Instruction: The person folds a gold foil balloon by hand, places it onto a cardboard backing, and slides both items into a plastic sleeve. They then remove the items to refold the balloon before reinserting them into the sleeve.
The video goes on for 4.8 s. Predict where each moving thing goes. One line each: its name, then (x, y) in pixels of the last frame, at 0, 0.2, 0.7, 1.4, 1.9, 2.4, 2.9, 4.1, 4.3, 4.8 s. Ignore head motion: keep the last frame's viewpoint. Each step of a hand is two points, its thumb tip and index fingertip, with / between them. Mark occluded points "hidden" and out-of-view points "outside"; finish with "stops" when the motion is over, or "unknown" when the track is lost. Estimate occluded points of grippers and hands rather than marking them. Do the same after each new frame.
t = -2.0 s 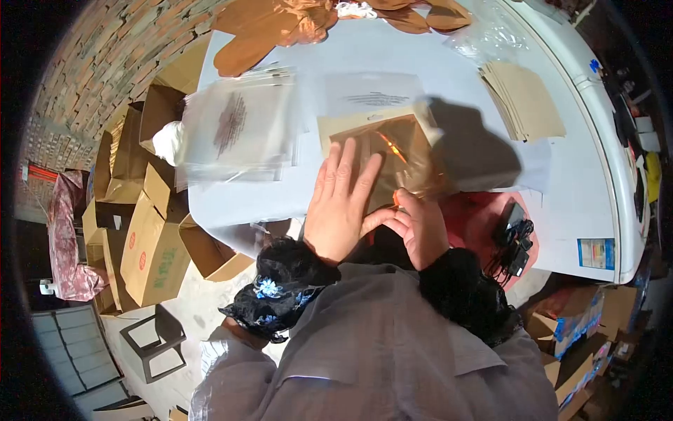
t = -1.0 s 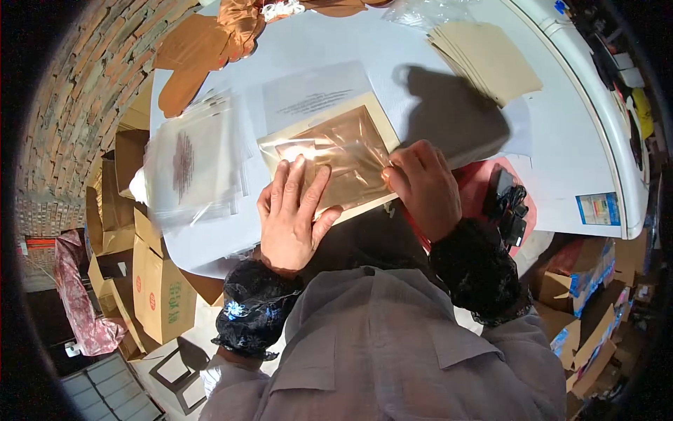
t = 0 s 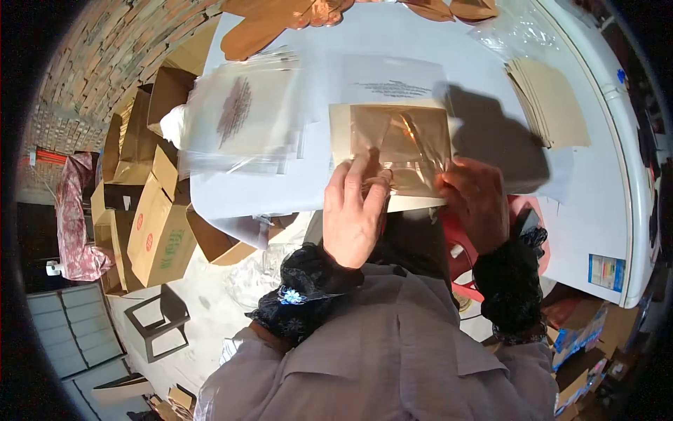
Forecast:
folded gold foil balloon: (397, 149) (395, 149) (395, 149) (397, 148) (401, 145) (406, 144) (402, 146) (407, 143) (407, 140) (402, 134)
beige cardboard backing: (390, 156) (389, 155) (391, 157) (392, 154) (399, 149) (404, 149) (401, 151) (401, 145) (401, 144) (396, 139)
left hand: (381, 192)/(387, 170) (379, 190)/(378, 164) (341, 119)/(347, 95) (343, 93)/(340, 86) (339, 88)/(347, 99) (338, 87)/(346, 97) (335, 83)/(346, 91) (374, 192)/(370, 136) (372, 185)/(370, 137) (376, 185)/(366, 126)
right hand: (445, 194)/(451, 178) (440, 196)/(446, 175) (437, 211)/(445, 172) (439, 211)/(446, 173) (441, 212)/(453, 177) (455, 205)/(470, 188) (457, 195)/(437, 207) (444, 212)/(442, 215) (456, 200)/(467, 176) (450, 193)/(457, 157)

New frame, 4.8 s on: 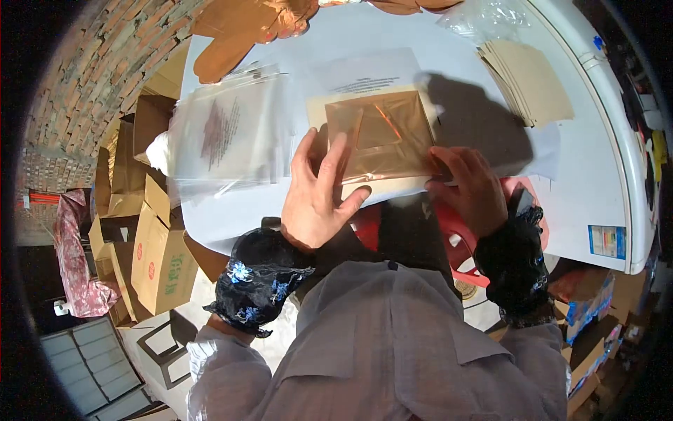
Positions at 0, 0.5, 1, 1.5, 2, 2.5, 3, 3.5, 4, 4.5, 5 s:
folded gold foil balloon: (379, 136) (376, 131) (379, 130) (384, 128) (381, 146) (383, 158) (375, 172) (370, 157) (372, 150) (369, 159) (370, 167)
beige cardboard backing: (373, 142) (371, 139) (375, 136) (376, 131) (373, 144) (374, 152) (369, 167) (365, 156) (370, 155) (368, 166) (368, 171)
clear plastic sleeve with printed warning: (369, 102) (369, 102) (369, 101) (365, 100) (366, 112) (369, 128) (370, 164) (367, 148) (371, 145) (368, 156) (370, 167)
left hand: (360, 190)/(341, 134) (364, 205)/(353, 155) (320, 157)/(308, 122) (311, 124)/(292, 102) (312, 125)/(317, 134) (312, 147)/(317, 154) (306, 181)/(313, 187) (340, 215)/(298, 154) (344, 204)/(308, 154) (336, 216)/(285, 178) (335, 218)/(288, 188)
right hand: (435, 187)/(437, 151) (434, 180)/(438, 144) (452, 115)/(454, 104) (441, 103)/(435, 110) (442, 117)/(439, 133) (451, 144)/(447, 163) (446, 182)/(439, 197) (441, 176)/(432, 191) (421, 194)/(426, 191) (432, 198)/(424, 192) (429, 206)/(427, 202)

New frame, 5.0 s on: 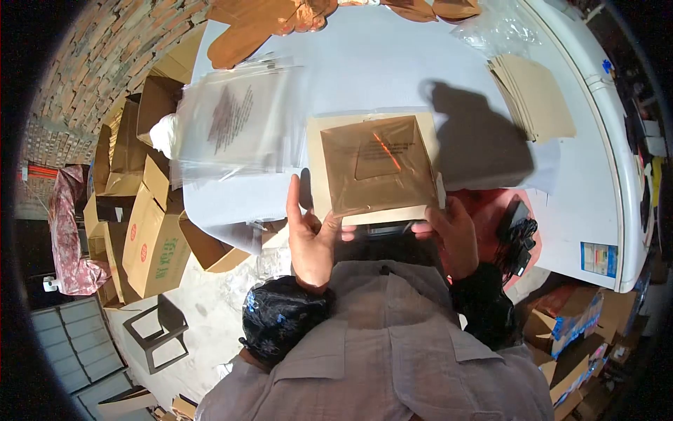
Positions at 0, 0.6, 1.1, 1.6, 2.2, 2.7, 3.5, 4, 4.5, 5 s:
folded gold foil balloon: (376, 165) (383, 163) (388, 163) (396, 177) (393, 178) (388, 185) (396, 188) (393, 186) (393, 195) (393, 194)
beige cardboard backing: (373, 168) (379, 163) (383, 164) (390, 177) (388, 175) (381, 182) (387, 183) (382, 180) (381, 189) (381, 189)
clear plastic sleeve with printed warning: (375, 165) (381, 163) (386, 164) (393, 176) (391, 176) (386, 185) (391, 186) (387, 183) (386, 192) (386, 191)
left hand: (338, 212)/(294, 179) (350, 217)/(310, 182) (342, 224)/(308, 179) (348, 131)/(345, 134) (344, 140)/(338, 145) (352, 134)/(352, 137) (351, 130)/(353, 139) (341, 127)/(346, 139) (354, 119)/(351, 130) (354, 116)/(359, 128)
right hand: (429, 208)/(427, 205) (423, 206)/(418, 199) (408, 210)/(403, 206) (428, 214)/(424, 214) (427, 211)/(423, 203) (429, 215)/(422, 204) (432, 210)/(425, 199) (435, 207)/(422, 199) (435, 211)/(424, 202) (438, 208)/(427, 199)

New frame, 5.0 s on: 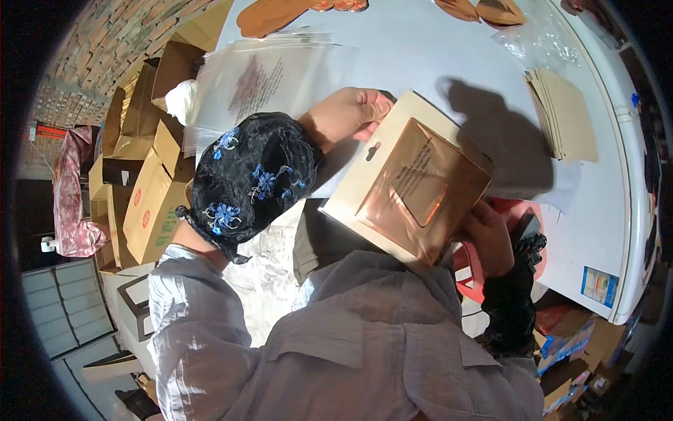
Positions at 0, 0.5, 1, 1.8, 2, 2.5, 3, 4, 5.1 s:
folded gold foil balloon: (421, 191) (431, 178) (453, 162) (442, 134) (439, 134) (441, 122) (445, 115) (454, 118) (457, 113)
beige cardboard backing: (409, 183) (420, 170) (444, 155) (431, 126) (429, 127) (431, 117) (435, 112) stops
clear plastic sleeve with printed warning: (414, 186) (425, 174) (450, 157) (442, 136) (437, 135) (439, 125) (444, 119) (454, 122) (456, 119)
left hand: (394, 105)/(395, 117) (384, 141)/(377, 146) (401, 130)/(401, 93) (405, 179)/(407, 130) (408, 179)/(405, 127) (416, 167)/(425, 144) (433, 158)/(430, 134) (464, 159)/(469, 134) (466, 157)/(488, 132)
right hand: (462, 212)/(452, 200) (469, 205)/(459, 195) (471, 199)/(463, 190) (482, 203)/(501, 186) (479, 187)/(495, 162) (480, 176)/(488, 163) (479, 174)/(490, 162) (483, 175)/(500, 164) (468, 177)/(505, 147)

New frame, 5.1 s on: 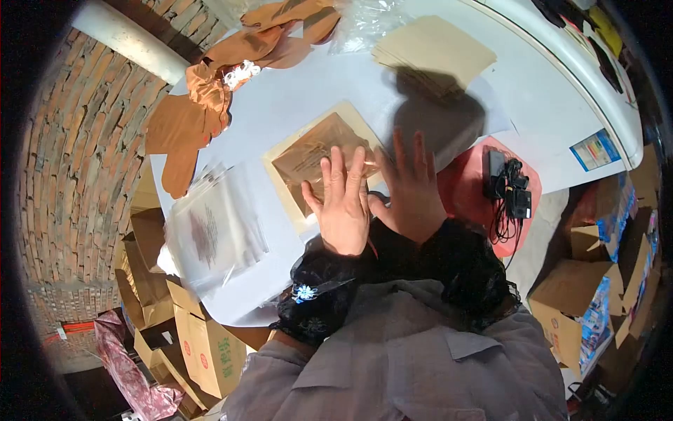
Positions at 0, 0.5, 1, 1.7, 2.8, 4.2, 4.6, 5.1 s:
clear plastic sleeve with printed warning: (326, 165) (332, 169) (336, 177) (341, 170) (338, 167) (336, 167) (335, 166) (331, 165)
left hand: (360, 182)/(357, 150) (361, 183)/(344, 152) (362, 170)/(343, 157) (356, 179)/(347, 164) (353, 183)/(345, 145) (347, 179)/(344, 152) (348, 184)/(346, 152) (338, 178)/(334, 149)
right hand: (373, 196)/(381, 148) (377, 202)/(372, 156) (384, 209)/(387, 171) (392, 191)/(374, 167) (359, 178)/(351, 181) (360, 191)/(351, 170) (355, 182)/(355, 184) (345, 166)/(342, 173)

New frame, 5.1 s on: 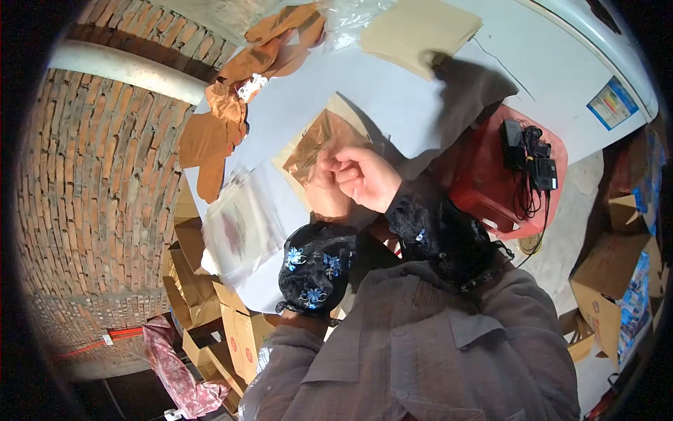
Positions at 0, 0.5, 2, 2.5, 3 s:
folded gold foil balloon: (324, 148) (325, 148) (312, 157) stops
clear plastic sleeve with printed warning: (328, 154) (328, 153) (319, 164) stops
left hand: (339, 165)/(332, 140) (349, 165)/(335, 136) (341, 176)/(334, 148) (334, 181)/(329, 157) (357, 171)/(339, 149)
right hand: (338, 153)/(336, 159) (339, 149)/(342, 160) (368, 155)/(358, 141) (368, 156)/(353, 141) (371, 153)/(359, 143)

